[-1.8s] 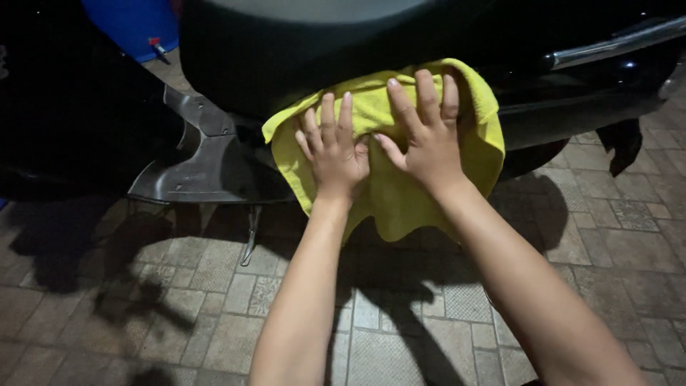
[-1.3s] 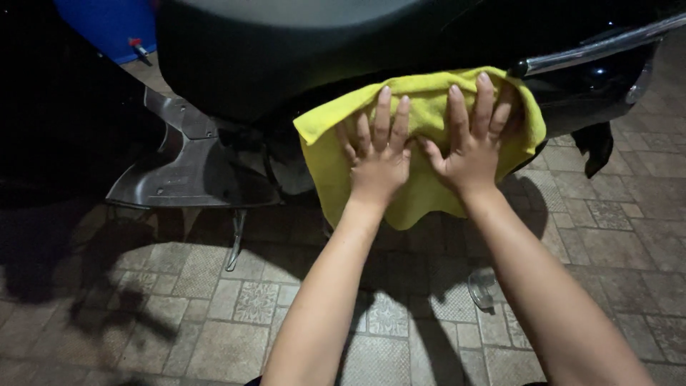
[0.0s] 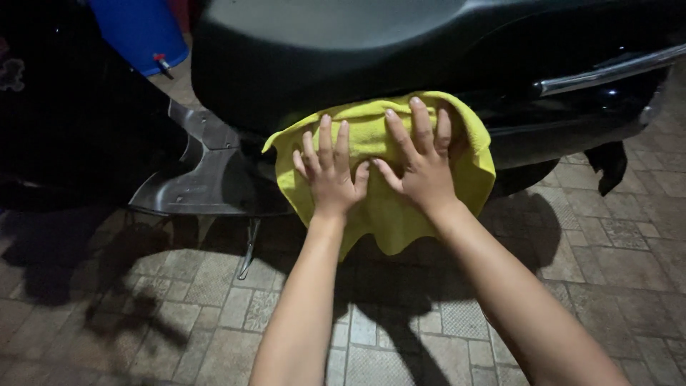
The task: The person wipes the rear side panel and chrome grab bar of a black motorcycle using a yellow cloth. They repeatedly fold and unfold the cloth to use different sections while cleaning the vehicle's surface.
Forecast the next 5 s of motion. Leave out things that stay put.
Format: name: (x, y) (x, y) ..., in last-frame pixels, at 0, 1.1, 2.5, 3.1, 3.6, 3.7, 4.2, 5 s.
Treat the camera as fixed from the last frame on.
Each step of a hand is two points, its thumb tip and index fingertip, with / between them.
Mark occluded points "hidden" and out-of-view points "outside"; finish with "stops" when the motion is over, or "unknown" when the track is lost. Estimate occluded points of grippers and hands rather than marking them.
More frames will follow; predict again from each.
yellow cloth: (381, 169) (430, 183) (472, 148) (520, 147) (481, 160) (476, 156) (515, 136) (551, 140)
left hand: (368, 163)/(348, 124) (421, 175)/(423, 144) (475, 140)/(474, 101) (525, 146)/(528, 124) (491, 154)/(503, 127) (487, 152)/(499, 124) (530, 124)/(538, 90) (537, 144)/(549, 131)
right hand: (375, 162)/(387, 115) (429, 173)/(469, 134) (476, 157)/(501, 123) (526, 138)/(577, 86) (481, 158)/(535, 121) (475, 155)/(526, 121) (514, 130)/(560, 84) (570, 118)/(631, 88)

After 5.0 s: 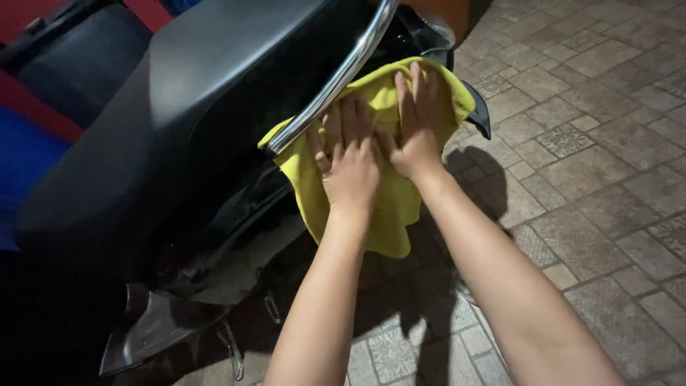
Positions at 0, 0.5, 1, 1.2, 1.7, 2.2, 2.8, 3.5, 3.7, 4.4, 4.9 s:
yellow cloth: (373, 150) (346, 177) (339, 175) (348, 165) (374, 150) (347, 182) (318, 185) (347, 162) (345, 168) (302, 201) (332, 169)
left hand: (365, 159)/(371, 139) (345, 173)/(353, 140) (322, 182)/(328, 151) (340, 172)/(339, 152) (375, 147)/(371, 111) (348, 180)/(353, 148) (309, 184)/(293, 162) (345, 162)/(339, 127) (348, 168)/(345, 133) (301, 196)/(277, 170) (325, 174)/(318, 135)
right hand: (375, 122)/(402, 74) (349, 163)/(379, 119) (338, 160)/(349, 106) (350, 141)/(354, 92) (383, 125)/(410, 86) (350, 172)/(380, 123) (321, 182)/(336, 130) (345, 147)/(376, 96) (352, 160)/(386, 110) (301, 197)/(314, 136) (333, 158)/(354, 98)

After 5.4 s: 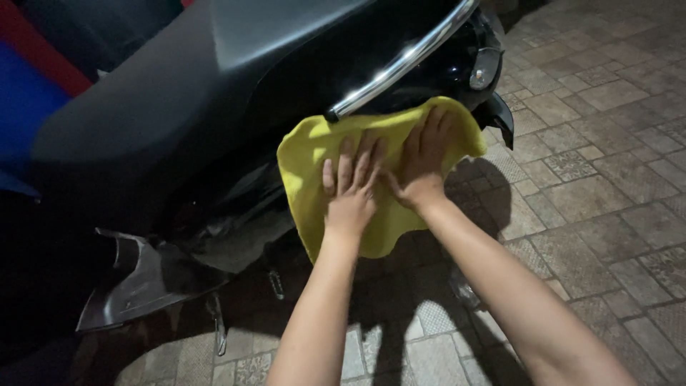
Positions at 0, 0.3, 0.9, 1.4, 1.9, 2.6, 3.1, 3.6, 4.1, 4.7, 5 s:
yellow cloth: (375, 172) (324, 195) (325, 176) (332, 191) (267, 224) (210, 256) (197, 265) (210, 249) (231, 236) (208, 262) (193, 257)
left hand: (373, 182)/(385, 156) (326, 199)/(315, 169) (316, 170)/(292, 135) (333, 194)/(332, 166) (258, 234)/(240, 203) (203, 256)/(160, 247) (199, 257)/(148, 253) (215, 235)/(160, 215) (231, 230)/(203, 200) (208, 251)/(173, 235) (190, 251)/(149, 235)
right hand: (377, 170)/(415, 118) (323, 195)/(344, 144) (315, 168)/(338, 106) (324, 188)/(357, 133) (274, 224)/(279, 178) (213, 252)/(197, 218) (194, 265)/(163, 235) (181, 246)/(155, 204) (231, 239)/(222, 180) (208, 250)/(185, 222) (181, 255)/(158, 211)

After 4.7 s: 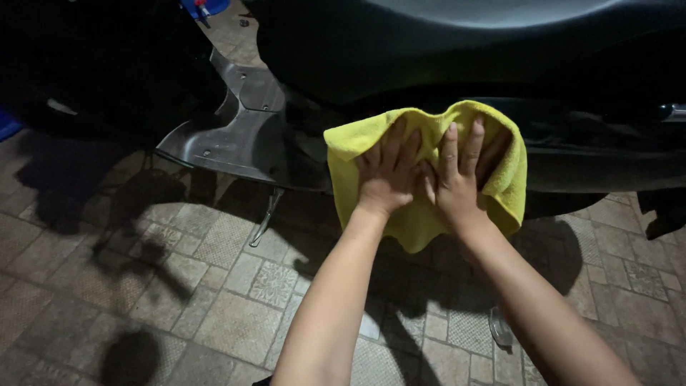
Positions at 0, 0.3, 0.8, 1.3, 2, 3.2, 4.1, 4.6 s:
yellow cloth: (426, 172) (421, 159) (405, 164) (428, 161) (475, 157) (414, 173) (499, 158) (475, 175)
left hand: (422, 162)/(419, 131) (407, 154)/(401, 119) (392, 166)/(377, 121) (400, 156)/(390, 116) (453, 157)/(445, 115) (394, 163)/(369, 132) (467, 145)/(477, 98) (472, 168)/(479, 133)
right hand: (425, 162)/(450, 126) (412, 152)/(441, 104) (399, 157)/(403, 117) (416, 156)/(428, 110) (457, 163)/(511, 119) (406, 172)/(407, 143) (507, 149)/(550, 102) (477, 171)/(520, 133)

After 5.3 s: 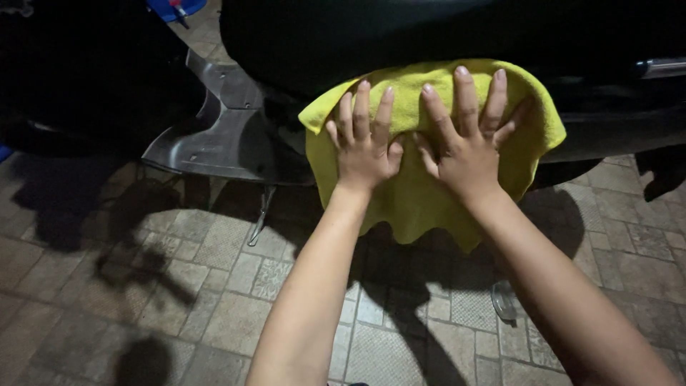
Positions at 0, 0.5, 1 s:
yellow cloth: (423, 148) (467, 133) (466, 163)
left hand: (406, 137)/(388, 91) (456, 126)/(446, 80) (466, 152)/(477, 119)
right hand: (411, 134)/(424, 89) (462, 128)/(490, 79) (466, 153)/(497, 119)

